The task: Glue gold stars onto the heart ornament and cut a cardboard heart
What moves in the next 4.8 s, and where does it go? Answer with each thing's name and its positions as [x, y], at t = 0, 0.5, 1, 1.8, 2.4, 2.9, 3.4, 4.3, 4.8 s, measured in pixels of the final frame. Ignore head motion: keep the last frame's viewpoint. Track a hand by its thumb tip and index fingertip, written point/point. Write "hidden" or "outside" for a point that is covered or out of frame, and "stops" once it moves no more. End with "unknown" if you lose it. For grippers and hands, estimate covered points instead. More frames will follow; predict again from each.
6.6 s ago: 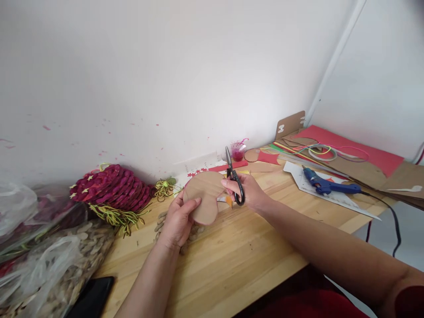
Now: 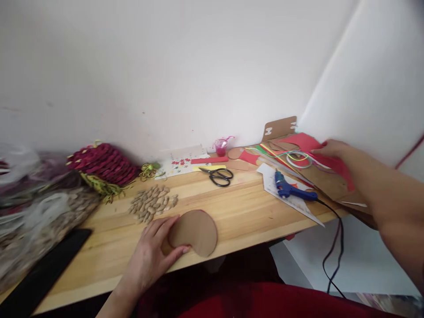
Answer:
large red paper sheet: [318, 152] [322, 154] [272, 138] stops
yellow-green string: [148, 171] [148, 171] [148, 171] [151, 169] [129, 148] [119, 128] [116, 123] [113, 117] [87, 100]
left hand: [184, 245]/[178, 217] [189, 249]/[181, 217] [150, 198]/[151, 199] [147, 173]/[150, 175] [113, 127]/[112, 127] [74, 77]/[70, 75] [84, 77]/[76, 76] [46, 49]/[44, 48] outside
right hand: [309, 151]/[322, 150] [303, 132]/[311, 140] [249, 174]/[246, 176] [166, 183]/[167, 176] [168, 175]/[171, 176] [167, 167]/[170, 170] [162, 163]/[164, 165] [150, 160]/[151, 164] [157, 167]/[156, 165]

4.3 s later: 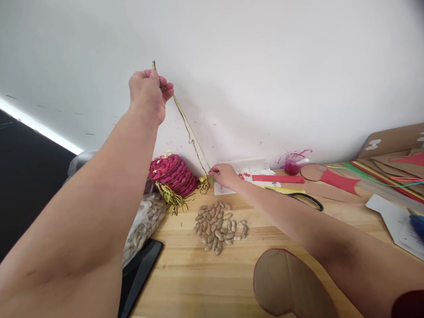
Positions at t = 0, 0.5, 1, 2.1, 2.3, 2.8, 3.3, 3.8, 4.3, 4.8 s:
yellow-green string: [189, 131] [172, 116] [187, 127] [200, 147] [216, 168] [230, 186] [226, 191] [226, 195] [226, 195] [229, 196]
left hand: [153, 73]/[153, 72] [110, 38]/[115, 35] [153, 68]/[152, 62] [188, 102]/[184, 112] [209, 134]/[203, 143] [224, 167]/[219, 171] [222, 178]/[218, 180] [208, 177]/[209, 170] [215, 183]/[220, 179] [223, 189]/[223, 183]
right hand: [210, 173]/[210, 176] [215, 180]/[213, 177] [195, 162]/[198, 151] [218, 150]/[218, 154] [225, 152]/[222, 152] [218, 168]/[212, 166] [215, 172]/[216, 174] [219, 182]/[221, 186] [225, 181]/[223, 179] [225, 184]/[223, 179]

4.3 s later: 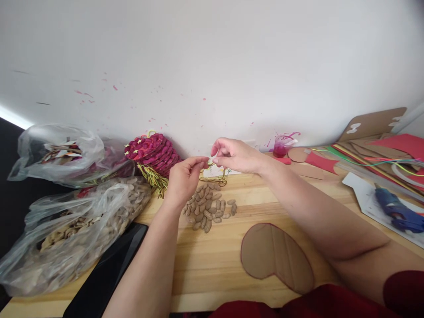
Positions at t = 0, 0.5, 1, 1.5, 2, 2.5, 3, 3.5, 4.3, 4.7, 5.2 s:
yellow-green string: [215, 174] [218, 175] [214, 175] [215, 176] [214, 176] [207, 174] [204, 164] [209, 167] [194, 164] [192, 166] [195, 166]
left hand: [204, 162]/[209, 159] [213, 168]/[213, 163] [210, 165]/[210, 174] [214, 167]/[209, 179] [214, 170]/[212, 177] [183, 147]/[187, 153] [207, 163]/[205, 166] [211, 168]/[210, 171] [174, 148]/[176, 151] [172, 150]/[175, 152] [179, 154]/[182, 158]
right hand: [214, 160]/[212, 158] [215, 163]/[213, 158] [215, 165]/[214, 168] [216, 167]/[214, 170] [211, 165]/[210, 169] [203, 175]/[209, 181] [208, 163]/[209, 170] [207, 160]/[208, 166] [214, 162]/[211, 168] [215, 161]/[213, 159] [191, 177]/[190, 169]

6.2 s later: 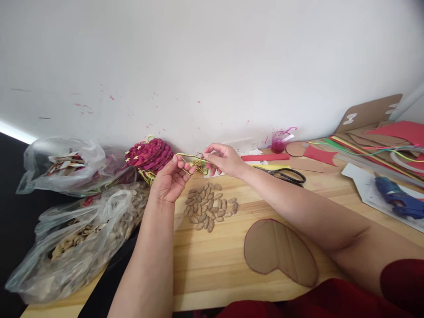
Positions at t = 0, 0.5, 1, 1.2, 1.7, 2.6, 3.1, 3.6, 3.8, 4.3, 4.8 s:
left hand: [177, 156]/[180, 158] [183, 157]/[185, 160] [182, 156]/[184, 159] [179, 155]/[182, 158] [179, 155]/[182, 158] [185, 156]/[186, 159] [183, 155]/[184, 159] [184, 155]/[185, 159] [184, 155]/[184, 159] [184, 157]/[184, 159] [181, 156]/[183, 158]
right hand: [201, 155]/[204, 158] [205, 149]/[208, 152] [201, 157]/[200, 157] [203, 168]/[198, 162] [202, 163]/[206, 162] [202, 166]/[204, 163] [201, 167]/[205, 164] [200, 157]/[206, 157] [198, 152]/[204, 159] [201, 155]/[207, 156] [199, 166]/[206, 164]

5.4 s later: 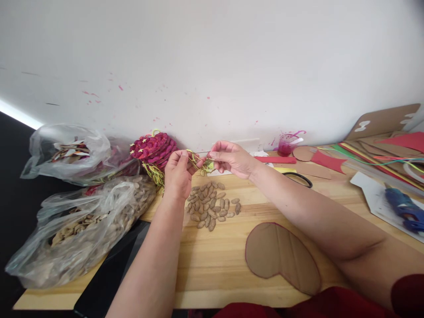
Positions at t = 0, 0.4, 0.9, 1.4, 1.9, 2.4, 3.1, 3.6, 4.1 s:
yellow-green string: [201, 163] [202, 163] [201, 163] [199, 162] [198, 158] [205, 158] [206, 158] [205, 157] [215, 149]
left hand: [188, 149]/[188, 155] [188, 150]/[188, 155] [187, 151]/[188, 155] [183, 152]/[185, 154] [184, 152]/[185, 154] [200, 154]/[196, 160] [199, 154]/[196, 156] [193, 155]/[188, 155] [188, 153]/[185, 152]
right hand: [209, 155]/[215, 154] [208, 155]/[213, 154] [208, 154]/[214, 155] [207, 167]/[209, 165] [211, 155]/[214, 154] [217, 141]/[223, 142] [218, 138]/[224, 138] [223, 130]/[229, 132] [244, 110]/[251, 115]

